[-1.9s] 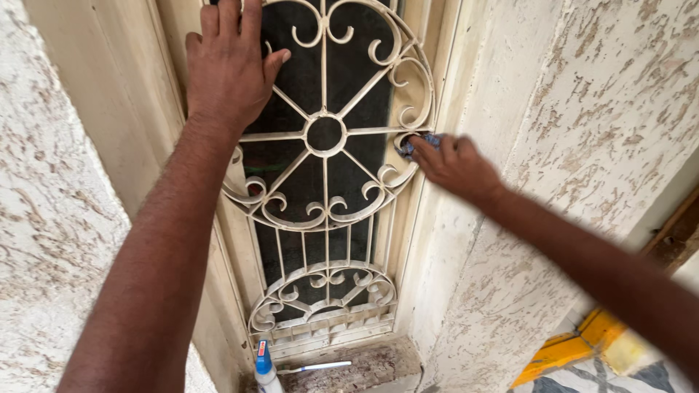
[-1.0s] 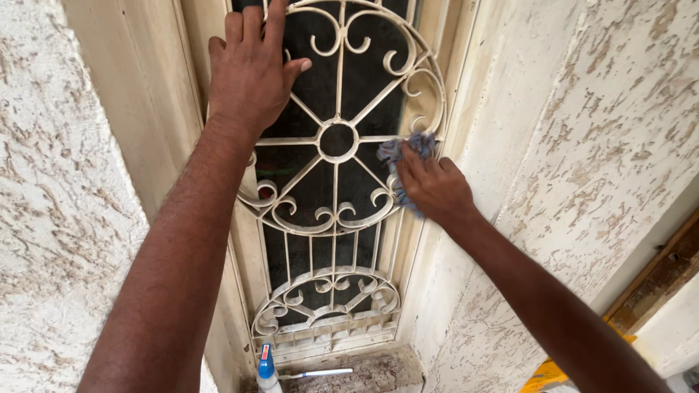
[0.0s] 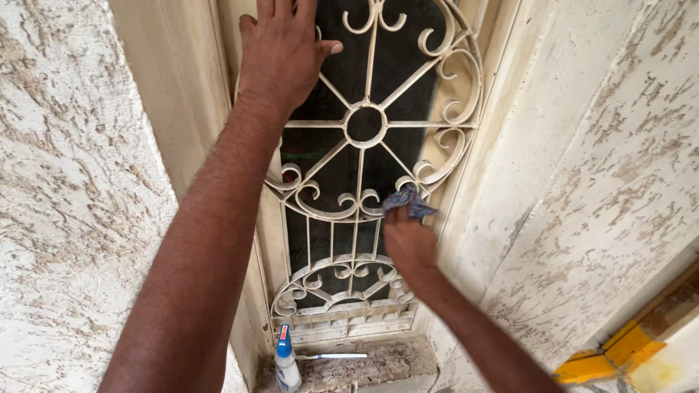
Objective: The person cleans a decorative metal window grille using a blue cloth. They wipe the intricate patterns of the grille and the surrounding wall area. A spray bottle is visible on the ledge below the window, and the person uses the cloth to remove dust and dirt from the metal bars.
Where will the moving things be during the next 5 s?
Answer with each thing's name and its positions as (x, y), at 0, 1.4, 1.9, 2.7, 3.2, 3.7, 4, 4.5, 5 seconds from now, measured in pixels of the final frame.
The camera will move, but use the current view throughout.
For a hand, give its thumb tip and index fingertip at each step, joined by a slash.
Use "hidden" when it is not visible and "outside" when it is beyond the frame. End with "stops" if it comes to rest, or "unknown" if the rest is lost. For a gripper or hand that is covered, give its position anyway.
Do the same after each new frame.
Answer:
blue checked cloth: (407, 203) (403, 188) (393, 203) (381, 204) (381, 203) (394, 201) (387, 209) (396, 181) (392, 194)
left hand: (338, 45)/outside (339, 51)/outside (338, 57)/outside (333, 53)/outside (333, 45)/outside (327, 62)/(301, 9) (344, 177)/(319, 127) (322, 190)/(316, 153) (322, 192)/(315, 158)
right hand: (398, 225)/(399, 219) (388, 219)/(393, 199) (400, 232)/(394, 210) (395, 236)/(383, 217) (356, 212)/(362, 208) (417, 206)/(390, 200) (374, 226)/(377, 206) (355, 195)/(371, 169) (376, 205)/(379, 182)

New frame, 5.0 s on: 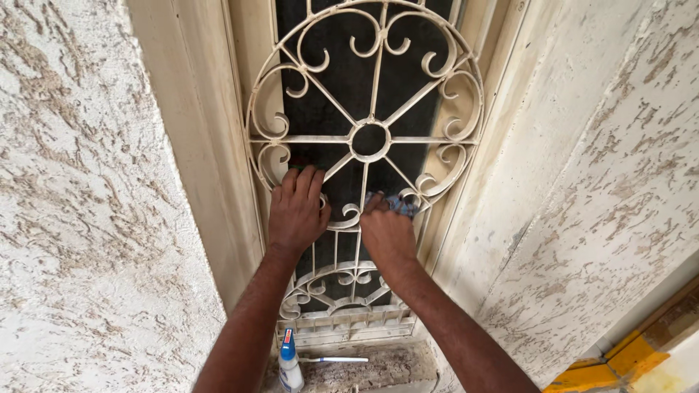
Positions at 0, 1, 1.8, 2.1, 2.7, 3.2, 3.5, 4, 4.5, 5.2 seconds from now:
blue checked cloth: (393, 205) (409, 220) (403, 209) (448, 167) (418, 248) (408, 168) (418, 192) (381, 262) (381, 286) (383, 349)
left hand: (325, 202)/(319, 170) (322, 201)/(316, 169) (323, 199)/(317, 170) (322, 197)/(316, 170) (324, 202)/(315, 170) (324, 202)/(316, 171) (327, 203)/(317, 169) (384, 257)/(372, 230) (351, 278)/(363, 264) (339, 334)/(333, 320)
right hand: (377, 216)/(381, 193) (400, 239)/(391, 214) (388, 226)/(381, 219) (429, 185)/(424, 164) (419, 201)/(418, 198) (383, 184)/(395, 154) (398, 215)/(395, 215) (390, 235)/(385, 238) (402, 285)/(392, 268) (408, 331)/(401, 313)

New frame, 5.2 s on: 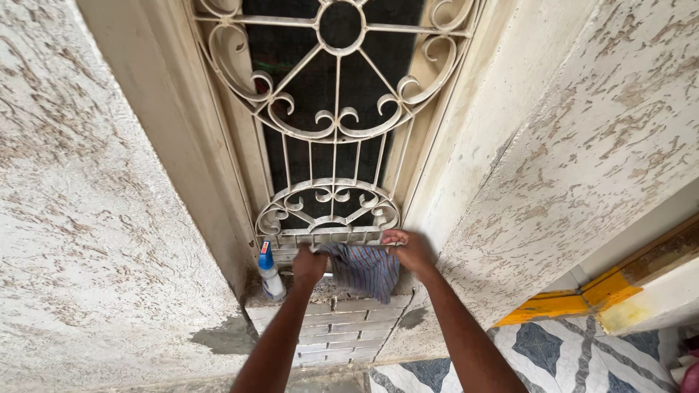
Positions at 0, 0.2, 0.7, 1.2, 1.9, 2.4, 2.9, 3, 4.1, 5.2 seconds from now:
blue checked cloth: (363, 269) (363, 264) (367, 273) (360, 284) (373, 284) (360, 271) (358, 269) (360, 267) (336, 206) (311, 130)
left hand: (321, 254)/(317, 241) (317, 252)/(336, 257) (350, 267)/(336, 256) (341, 286)/(339, 255) (360, 243)/(366, 265) (361, 248)/(346, 232) (368, 237)/(362, 214) (368, 234)/(367, 216) (320, 189)/(343, 211) (252, 99)/(248, 90)
right hand: (387, 252)/(383, 235) (388, 245)/(380, 230) (390, 256)/(388, 243) (392, 284)/(389, 267) (362, 261)/(370, 266) (373, 253)/(364, 251) (362, 268)/(357, 250) (362, 263)/(359, 250) (325, 213)/(326, 209) (321, 152)/(323, 151)

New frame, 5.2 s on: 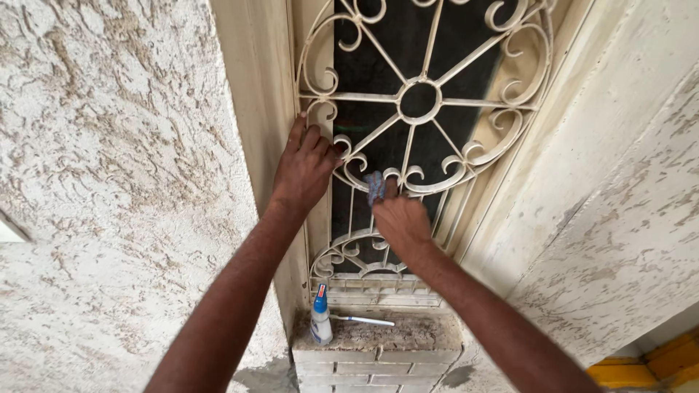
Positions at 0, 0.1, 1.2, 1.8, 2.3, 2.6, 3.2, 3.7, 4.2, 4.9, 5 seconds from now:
blue checked cloth: (377, 187) (358, 186) (371, 185) (377, 172) (358, 162) (360, 165) (358, 159) (359, 143) (372, 135) (362, 152) (353, 171)
left hand: (332, 161)/(328, 151) (333, 164)/(325, 158) (336, 163)/(327, 158) (335, 164)/(325, 158) (330, 166)/(323, 160) (331, 165)/(322, 158) (330, 165)/(322, 158) (330, 165)/(322, 157) (331, 168)/(327, 159) (327, 168)/(326, 158) (329, 175)/(330, 155)
right hand: (386, 208)/(387, 206) (355, 204)/(358, 205) (362, 187)/(362, 191) (378, 194)/(381, 197) (346, 177)/(352, 179) (371, 182)/(369, 182) (359, 180)/(361, 181) (358, 169)/(360, 170) (369, 159)/(367, 159) (353, 184)/(349, 180) (359, 187)/(359, 186)

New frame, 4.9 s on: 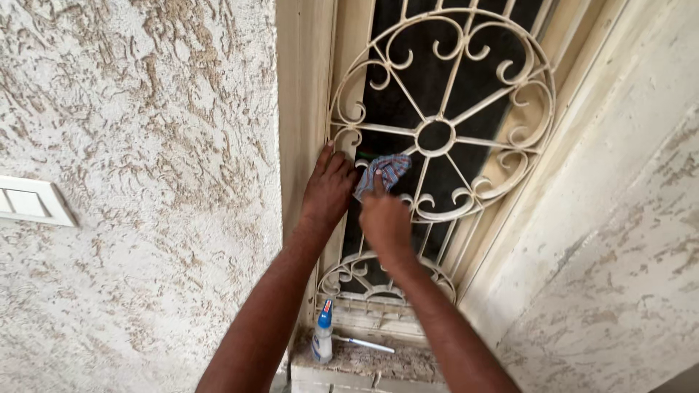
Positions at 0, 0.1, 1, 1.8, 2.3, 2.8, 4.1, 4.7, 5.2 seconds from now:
blue checked cloth: (383, 174) (373, 189) (366, 236) (337, 156) (345, 173) (343, 152) (357, 175) (405, 128) (350, 168)
left hand: (349, 184)/(349, 175) (350, 191)/(353, 172) (362, 232)/(364, 232) (342, 176)/(347, 164) (371, 192)/(367, 187) (321, 172)/(337, 153) (345, 196)/(362, 192) (381, 135)/(391, 115) (370, 185)/(372, 172)
right hand: (371, 201)/(368, 197) (377, 204)/(377, 204) (387, 230)/(371, 217) (430, 172)/(436, 146) (399, 179)/(428, 151) (408, 171)/(430, 150) (403, 172)/(435, 151) stops

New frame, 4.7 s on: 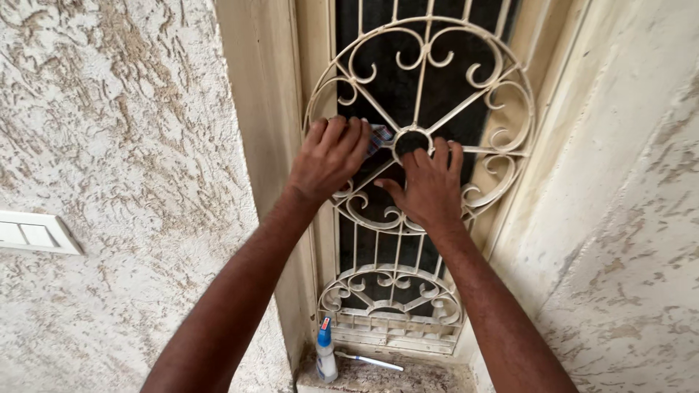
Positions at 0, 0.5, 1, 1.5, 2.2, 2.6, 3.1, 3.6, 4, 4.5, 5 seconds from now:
blue checked cloth: (375, 136) (330, 178) (338, 183) (364, 139) (368, 133) (375, 133) (345, 141) (353, 102) (336, 113) (327, 115) (336, 115)
left hand: (352, 145)/(358, 125) (351, 194)/(353, 181) (343, 201)/(349, 173) (387, 152)/(385, 131) (373, 161)/(384, 141) (375, 152)/(379, 138) (347, 164)/(363, 141) (342, 144)/(346, 135) (344, 143)/(344, 138) (344, 135)/(343, 129) (320, 140)/(329, 111)
right hand: (377, 182)/(407, 156) (377, 184)/(409, 161) (380, 185)/(409, 160) (390, 182)/(408, 161) (383, 190)/(410, 159) (385, 196)/(414, 156) stops

